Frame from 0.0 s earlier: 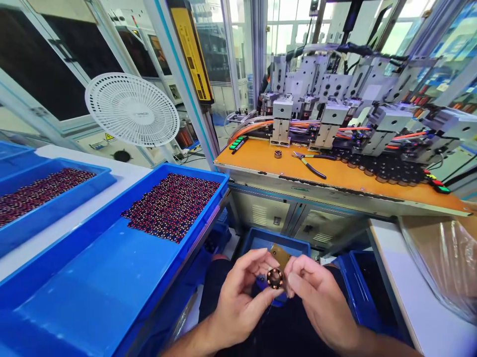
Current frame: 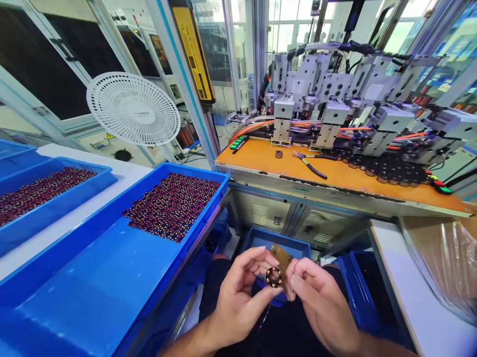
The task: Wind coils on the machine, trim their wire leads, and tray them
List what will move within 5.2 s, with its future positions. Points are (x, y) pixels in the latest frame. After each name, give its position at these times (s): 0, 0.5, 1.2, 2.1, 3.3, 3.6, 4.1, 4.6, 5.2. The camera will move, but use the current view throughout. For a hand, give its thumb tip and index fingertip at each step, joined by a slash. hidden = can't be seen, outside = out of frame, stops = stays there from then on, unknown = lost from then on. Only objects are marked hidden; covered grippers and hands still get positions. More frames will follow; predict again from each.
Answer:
ring-shaped copper-wound stator coil: (274, 277) (281, 283) (283, 290) (287, 304) (282, 307) (280, 311) (281, 315) (281, 315) (280, 321)
left hand: (278, 290)/(267, 251) (281, 298)/(276, 263) (288, 307)/(290, 283) (289, 323)/(294, 293) (282, 329)/(288, 292) (283, 343)/(288, 295) (284, 349)/(291, 307) (285, 348)/(292, 310) (273, 353)/(289, 312)
right hand: (292, 278)/(296, 295) (297, 281)/(298, 299) (297, 278)/(303, 295) (281, 274)/(291, 287) (293, 296)/(298, 314) (291, 301)/(298, 321) (296, 311)/(301, 333) (295, 314)/(302, 336) (303, 327)/(291, 325)

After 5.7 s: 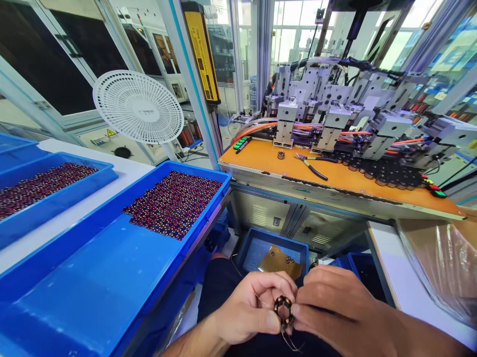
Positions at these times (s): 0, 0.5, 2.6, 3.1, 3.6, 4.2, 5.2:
ring-shaped copper-wound stator coil: (283, 310) (284, 302) hidden hidden (270, 280) (276, 274) (282, 274)
left hand: (280, 336)/(293, 304) (289, 332)/(295, 295) unknown
right hand: (300, 318)/(296, 327) (306, 303)/(298, 308) unknown

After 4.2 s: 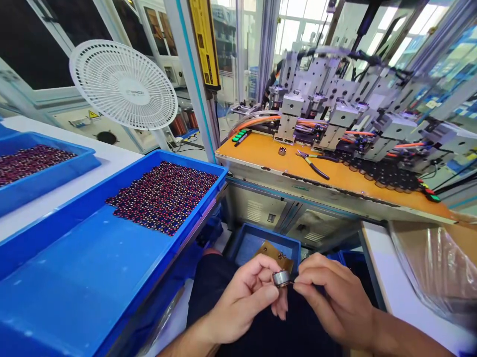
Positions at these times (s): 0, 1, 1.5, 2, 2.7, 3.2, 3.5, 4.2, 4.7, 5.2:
ring-shaped copper-wound stator coil: (281, 279) (288, 279) (298, 264) (294, 269) (284, 270) (284, 276) (277, 264) (266, 258) (273, 259) (271, 259)
cutting pliers with green-black handles: (311, 162) (311, 162) (311, 162) (311, 162) (311, 162) (311, 162) (315, 162) (324, 215) (299, 300) (299, 296)
left hand: (279, 291)/(284, 283) (289, 301)/(282, 283) (284, 279)/(288, 266) (296, 281)/(303, 262) (282, 279)/(295, 269) (283, 292)/(297, 286) (275, 278)/(286, 274) (265, 271)/(273, 265) (270, 270)/(281, 265) (270, 270)/(280, 263)
right hand: (305, 282)/(297, 290) (291, 292)/(284, 293) (302, 267)/(302, 260) (301, 289)/(298, 271) (336, 291)/(327, 280) (299, 276)/(311, 300) (318, 170)/(319, 160) (328, 229)/(321, 208) (312, 339)/(291, 282) (305, 328)/(294, 282)

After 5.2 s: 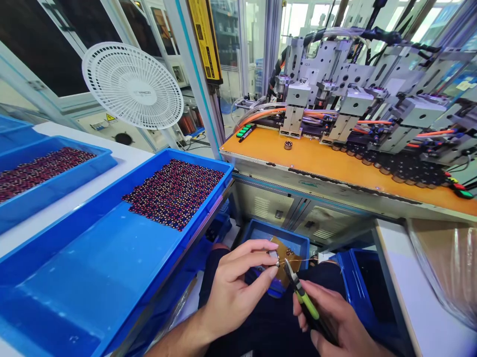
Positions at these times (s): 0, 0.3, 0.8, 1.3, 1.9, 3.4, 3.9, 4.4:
ring-shaped copper-wound stator coil: (274, 259) (274, 259) (275, 268) (273, 271) (272, 269) (225, 266) (104, 225) (121, 208)
cutting pliers with green-black handles: (304, 297) (305, 290) (311, 303) (305, 301) (303, 298) (326, 149) (321, 150) (317, 151)
left hand: (273, 269)/(283, 263) (273, 272)/(283, 266) (270, 279)/(263, 268) (267, 282)/(261, 271) (268, 283)/(261, 266) (223, 268)/(227, 255) (110, 213)/(110, 213) (131, 205)/(125, 202)
right hand: (310, 331)/(298, 283) (304, 318)/(290, 276) (319, 345)/(295, 292) (318, 346)/(298, 286) (318, 342)/(294, 284) (323, 157)/(327, 149) unknown

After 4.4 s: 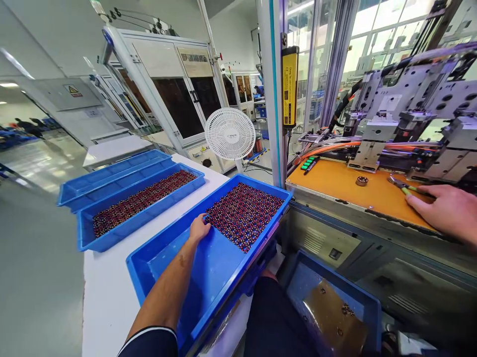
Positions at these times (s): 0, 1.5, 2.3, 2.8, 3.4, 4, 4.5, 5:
ring-shaped copper-wound stator coil: (361, 180) (381, 326) outside outside outside outside outside outside
left hand: (212, 218)/(209, 214) (391, 343)/(381, 284) outside/(377, 326) outside/(372, 318) outside outside outside outside
right hand: (405, 197)/(416, 191) (431, 220)/(420, 208) outside outside outside outside outside outside

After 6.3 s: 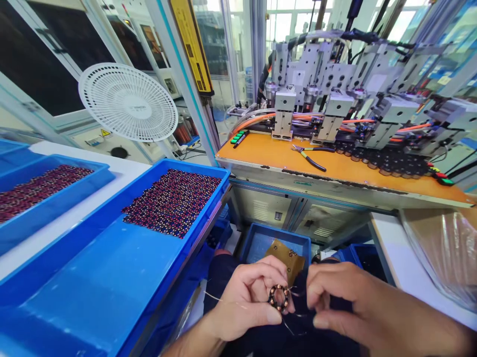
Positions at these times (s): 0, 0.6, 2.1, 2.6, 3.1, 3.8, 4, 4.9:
ring-shaped copper-wound stator coil: (279, 297) (285, 305) (293, 299) (279, 287) (284, 274) (281, 272) (285, 279) (282, 262)
left hand: (285, 331)/(289, 291) (282, 336)/(292, 293) (277, 301)/(296, 297) (269, 333)/(260, 292) (280, 304)/(276, 276) (275, 297)/(266, 280) (260, 272)/(279, 262) (284, 279)/(278, 258)
right hand: (306, 310)/(307, 310) (299, 312)/(293, 314) unknown

